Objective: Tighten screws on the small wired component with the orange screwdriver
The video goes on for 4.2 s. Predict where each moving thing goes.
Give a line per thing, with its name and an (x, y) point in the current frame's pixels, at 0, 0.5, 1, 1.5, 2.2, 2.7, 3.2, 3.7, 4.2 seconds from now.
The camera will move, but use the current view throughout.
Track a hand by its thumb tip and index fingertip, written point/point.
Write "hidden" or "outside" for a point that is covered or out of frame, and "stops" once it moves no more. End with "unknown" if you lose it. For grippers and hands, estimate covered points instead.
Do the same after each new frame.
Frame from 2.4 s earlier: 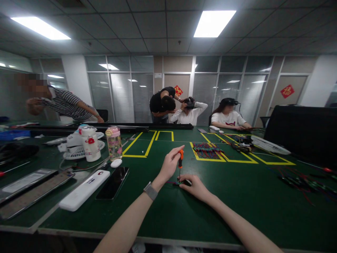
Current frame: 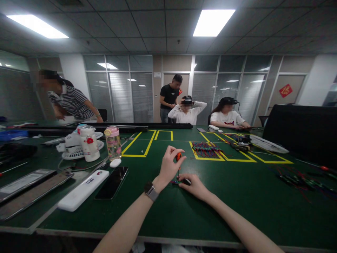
left hand: (184, 156)/(185, 151) (182, 153)/(181, 150) (179, 151)/(179, 149) (179, 152)/(181, 148) (180, 152)/(182, 146) (181, 153)/(183, 148) (182, 156)/(183, 150) stops

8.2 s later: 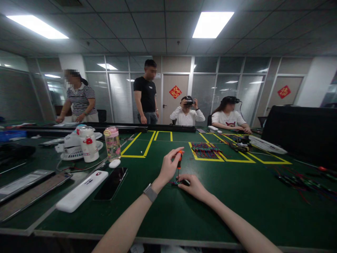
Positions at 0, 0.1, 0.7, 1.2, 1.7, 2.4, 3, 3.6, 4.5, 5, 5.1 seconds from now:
orange and black screwdriver: (180, 164) (179, 164) (180, 164) (179, 164) (178, 163) (179, 163) (170, 163) (165, 165) (176, 171) (176, 176) (176, 176)
left hand: (180, 153)/(185, 148) (182, 154)/(184, 150) (181, 154)/(185, 149) (180, 153)/(184, 148) (180, 153)/(183, 147) (180, 154)/(183, 147) (166, 150)/(166, 146) (159, 154)/(159, 151) (180, 183)/(179, 179) (178, 188)/(179, 184) (178, 186)/(179, 184)
right hand: (179, 186)/(177, 184) (179, 186)/(177, 184) (179, 185)/(177, 184) (179, 185)/(176, 183) (180, 186)/(177, 183) (179, 186)/(177, 183) (179, 185)/(176, 178) (178, 177)/(176, 178) (181, 187)/(181, 185) stops

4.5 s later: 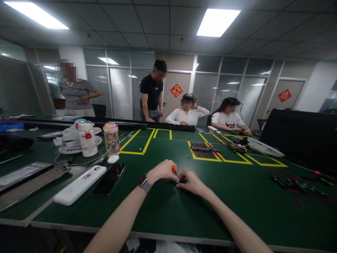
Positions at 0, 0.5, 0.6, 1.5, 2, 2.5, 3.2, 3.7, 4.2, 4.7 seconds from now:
orange and black screwdriver: (174, 169) (174, 174) (174, 174) (174, 170) (171, 160) (173, 161) (175, 161) stops
small wired circuit component: (180, 180) (179, 182) (179, 182) (180, 180) (188, 177) (253, 177) (267, 176) (270, 177) hidden hidden
left hand: (178, 181)/(178, 177) (176, 185)/(177, 182) (176, 184)/(177, 182) (177, 180)/(175, 177) (178, 165)/(176, 166) (179, 165)/(179, 166) stops
right hand: (179, 185)/(179, 183) (178, 184)/(179, 184) (179, 185)/(179, 184) (177, 185)/(177, 180) (190, 179)/(191, 178) (254, 177)/(256, 179) (267, 177)/(275, 180) (269, 177)/(278, 180) (264, 169)/(279, 173) (201, 148)/(200, 147)

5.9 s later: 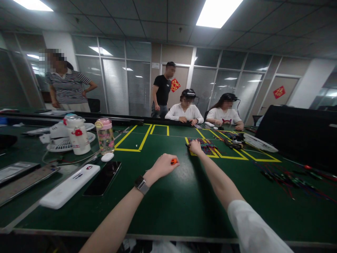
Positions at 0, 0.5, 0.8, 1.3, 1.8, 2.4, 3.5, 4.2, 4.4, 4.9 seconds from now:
orange and black screwdriver: (174, 162) (174, 162) (166, 151) (165, 153) (166, 154) (167, 155) (174, 158) (174, 159) (175, 159) (172, 158)
small wired circuit component: (189, 145) (179, 147) (175, 152) (173, 169) (170, 172) (170, 172) (171, 176) stops
left hand: (180, 164)/(179, 165) (179, 165)/(178, 166) (174, 150)/(172, 153) (163, 140)/(167, 143) (164, 142)/(167, 144) (165, 143)/(168, 145) (179, 150)/(182, 148) (179, 149)/(181, 149) (181, 151)/(184, 149) (176, 148)/(179, 145)
right hand: (190, 146)/(188, 146) (179, 148)/(179, 148) (174, 153)/(173, 154) (175, 171)/(172, 170) (172, 175)/(169, 171) (173, 175)/(169, 170) (172, 177)/(170, 177) stops

